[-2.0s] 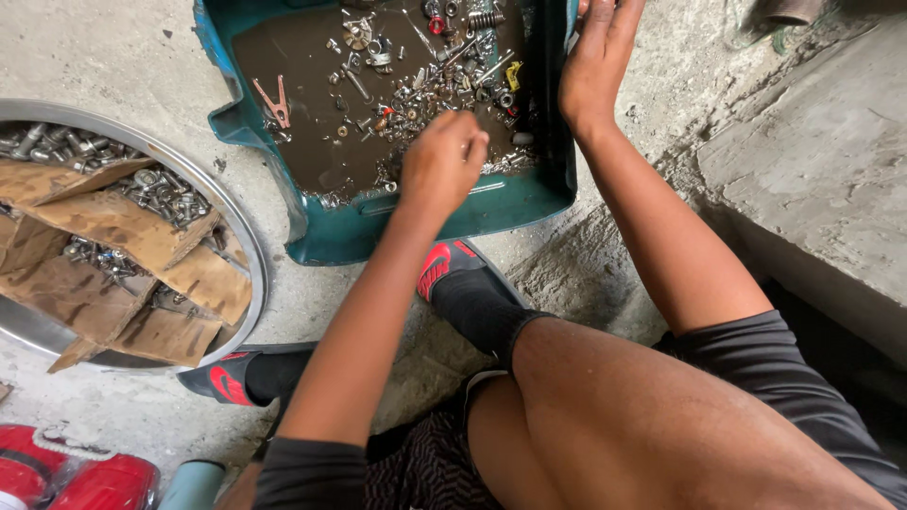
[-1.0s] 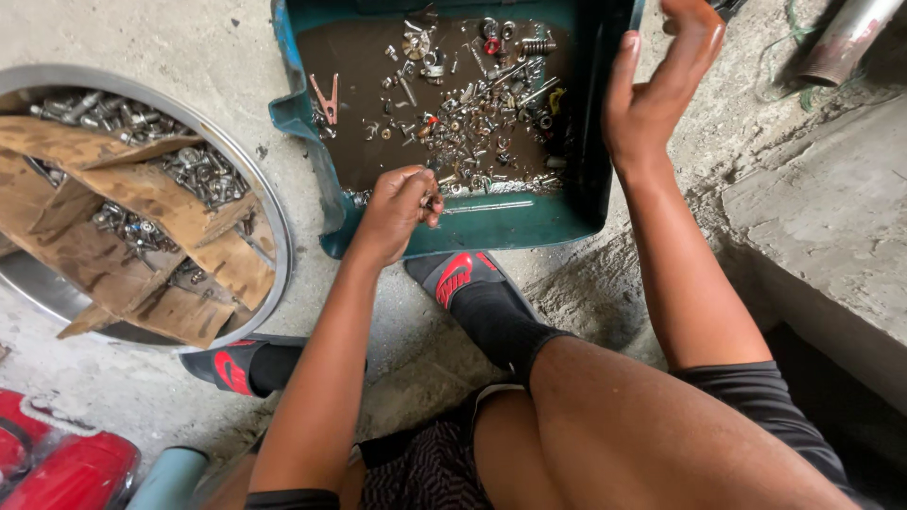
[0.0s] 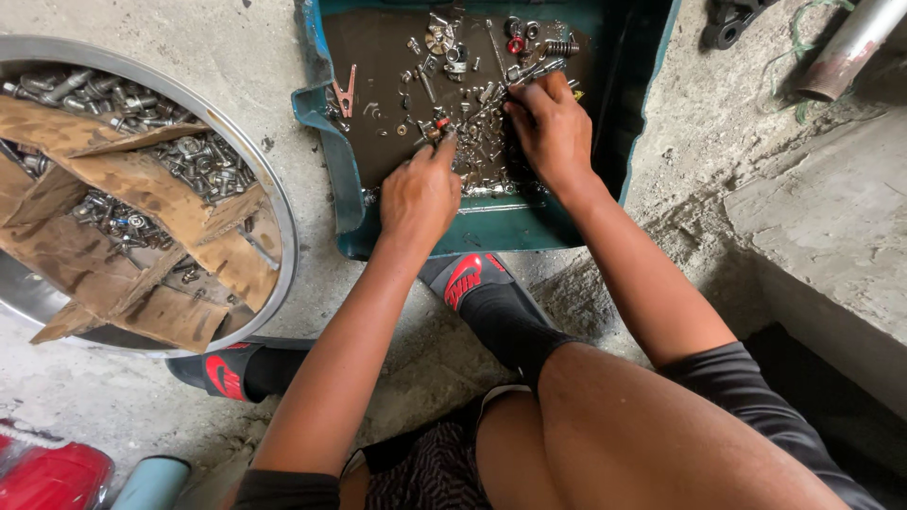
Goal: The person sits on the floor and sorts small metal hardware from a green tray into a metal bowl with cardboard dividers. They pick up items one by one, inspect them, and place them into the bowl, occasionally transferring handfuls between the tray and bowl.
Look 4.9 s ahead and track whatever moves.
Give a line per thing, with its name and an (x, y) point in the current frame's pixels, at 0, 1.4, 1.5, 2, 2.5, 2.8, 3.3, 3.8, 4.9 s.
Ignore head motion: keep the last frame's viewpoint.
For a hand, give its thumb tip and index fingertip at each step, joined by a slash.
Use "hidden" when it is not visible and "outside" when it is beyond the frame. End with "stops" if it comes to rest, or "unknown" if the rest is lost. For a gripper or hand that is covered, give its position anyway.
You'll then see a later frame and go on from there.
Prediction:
left hand: (449, 174)/(450, 138) (444, 143)/(442, 129) (442, 139)/(440, 133) (435, 138)/(434, 137) (438, 153)/(433, 145) (407, 140)/(405, 143) (427, 167)/(430, 156) (425, 179)/(421, 175) (454, 181)/(462, 178)
right hand: (493, 81)/(499, 59) (433, 106)/(432, 93) (431, 103)/(437, 90) (420, 109)/(423, 87) (389, 112)/(375, 84) (433, 62)/(426, 58) (427, 156)/(412, 135) (453, 155)/(437, 128) (485, 175)/(481, 174)

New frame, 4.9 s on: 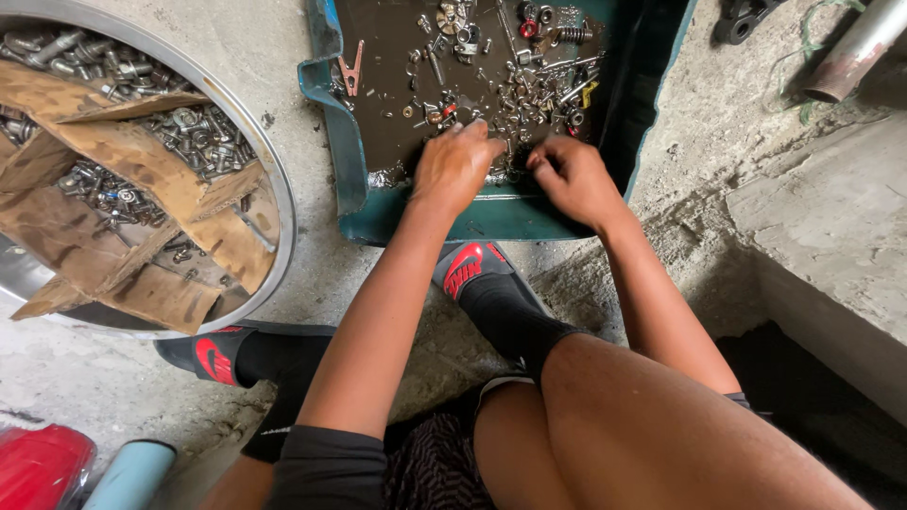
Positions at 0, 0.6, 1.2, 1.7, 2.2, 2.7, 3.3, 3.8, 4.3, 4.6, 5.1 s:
handful of metal bolts and screws: hidden hidden hidden (461, 185) hidden hidden hidden hidden (433, 167) (442, 135) (439, 155)
left hand: (485, 155)/(492, 152) (442, 150)/(438, 146) (450, 156)/(449, 148) (457, 143)/(488, 162) (445, 163)/(441, 123) (416, 198)/(424, 195) (435, 162)/(438, 165) (430, 174)/(431, 173) (412, 134)/(445, 152) (423, 61)/(458, 106) (419, 158)/(422, 150)
right hand: (524, 144)/(519, 144) (518, 162)/(520, 145) (499, 104)/(505, 97) (499, 207)/(480, 202) (554, 161)/(540, 142) (493, 210)/(458, 186) (490, 163)/(488, 146) (475, 173)/(476, 156) (495, 134)/(492, 120) (498, 117)/(495, 94) (434, 150)/(421, 144)

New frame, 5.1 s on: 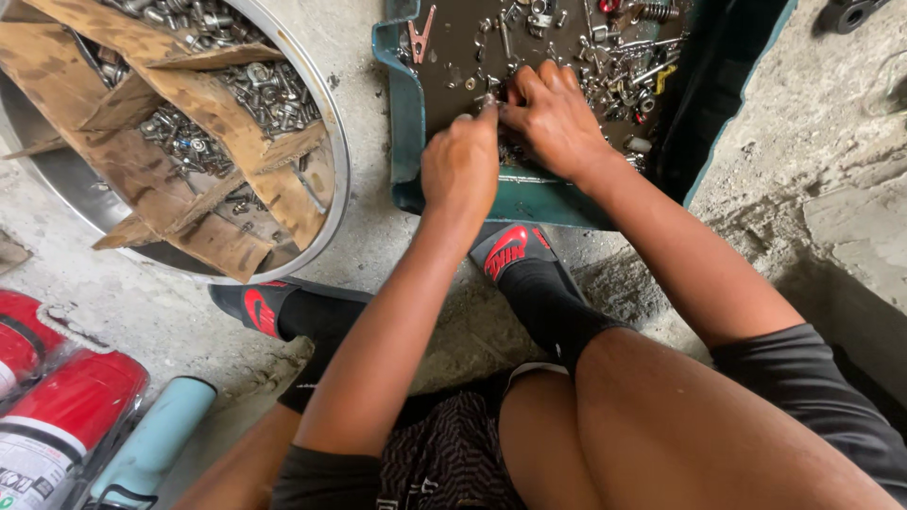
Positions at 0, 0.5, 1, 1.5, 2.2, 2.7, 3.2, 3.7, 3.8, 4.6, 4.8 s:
handful of metal bolts and screws: (514, 120) (506, 139) (500, 155) hidden hidden hidden hidden hidden hidden hidden hidden
left hand: (488, 124)/(491, 117) (476, 150)/(475, 157) (496, 110)/(519, 133) (506, 114)/(509, 78) (533, 150)/(580, 92) (522, 147)/(557, 102) (502, 170)/(500, 181) (525, 168)/(517, 176) (506, 165)/(518, 134) (495, 167)/(515, 126) (496, 164)/(502, 155)
right hand: (505, 117)/(493, 109) (507, 141)/(506, 116) (561, 148)/(563, 125) (613, 120)/(622, 70) (574, 179)/(570, 156) (603, 169)/(609, 116) (608, 181)/(625, 120) (598, 158)/(595, 135) (612, 140)/(609, 95) (603, 167)/(579, 121) (598, 163)/(587, 135)

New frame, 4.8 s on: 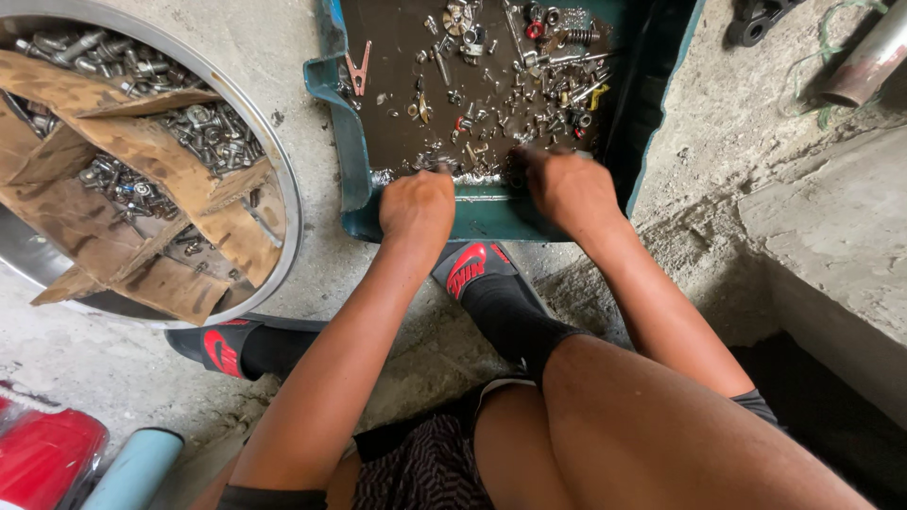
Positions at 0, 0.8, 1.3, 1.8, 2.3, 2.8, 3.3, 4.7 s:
left hand: (434, 182)/(440, 173) (442, 156)/(458, 170) (440, 153)/(439, 176) (421, 132)/(409, 116) (404, 107)/(391, 97) (397, 123)/(401, 126) (433, 148)/(440, 157) (432, 143)/(442, 151)
right hand: (528, 174)/(515, 148) (515, 139)/(504, 144) (493, 153)/(485, 138) (471, 104)/(471, 93) (457, 105)/(461, 92) (378, 88)/(379, 72) (456, 137)/(462, 120) (446, 114)/(447, 101)

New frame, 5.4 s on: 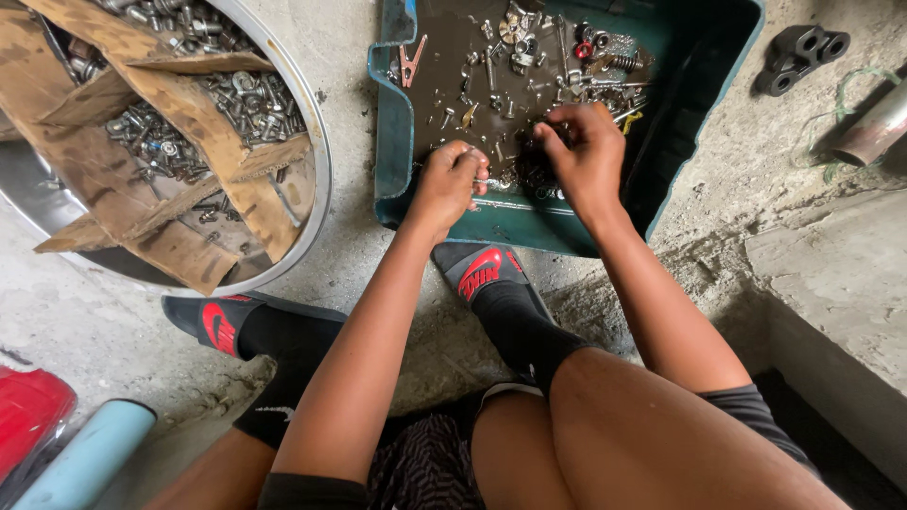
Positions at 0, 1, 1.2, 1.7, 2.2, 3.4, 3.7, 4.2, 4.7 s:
handful of metal bolts and screws: hidden (489, 169) (488, 168) (485, 172) (458, 179) hidden hidden hidden hidden
left hand: (478, 154)/(485, 168) (481, 135)/(499, 149) (486, 130)/(504, 148) (475, 127)/(491, 152) (450, 135)/(460, 159) (471, 229)/(454, 259) (464, 230)/(451, 260) (462, 225)/(455, 254) (457, 225)/(447, 260)
right hand: (522, 119)/(537, 107) (511, 169)/(507, 157) (510, 191)/(503, 153) (480, 43)/(468, 24) (495, 106)/(487, 89) (411, 158)/(392, 136) (464, 160)/(444, 115) (465, 74)/(461, 63) (533, 80)/(526, 83)

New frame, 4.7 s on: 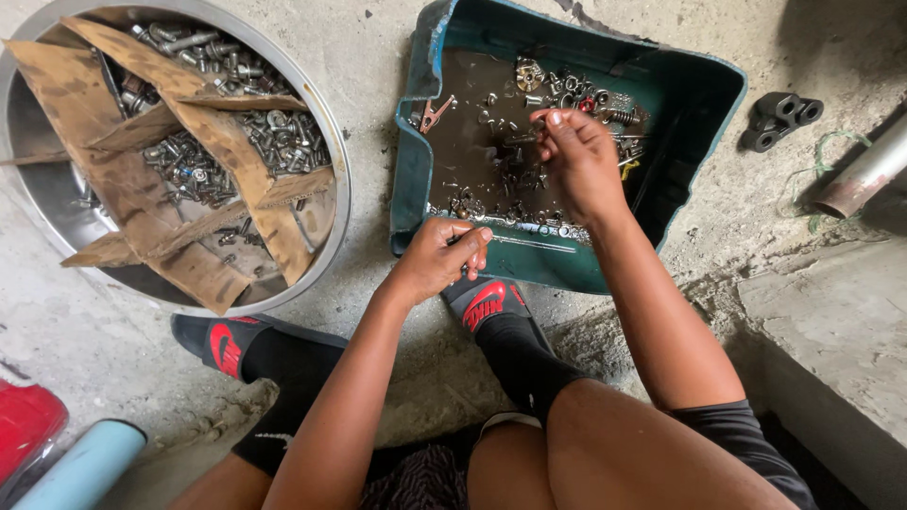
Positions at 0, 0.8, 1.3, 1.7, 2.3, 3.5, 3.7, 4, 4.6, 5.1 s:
handful of metal bolts and screws: hidden hidden hidden hidden hidden (240, 354) (161, 397) outside outside outside
single silver bolt: (540, 127) hidden hidden hidden (508, 208) hidden hidden outside outside outside
left hand: (489, 232)/(477, 264) (493, 234)/(480, 263) (489, 230)/(480, 258) (513, 214)/(507, 205) (353, 258)/(355, 252) (203, 328)/(248, 331) (115, 369)/(154, 366) outside outside outside
right hand: (559, 113)/(552, 115) (504, 138)/(504, 119) (487, 132)/(491, 118) (542, 200)/(556, 207) (518, 212)/(514, 211) (653, 297)/(636, 275) (436, 352)/(425, 341) outside outside outside

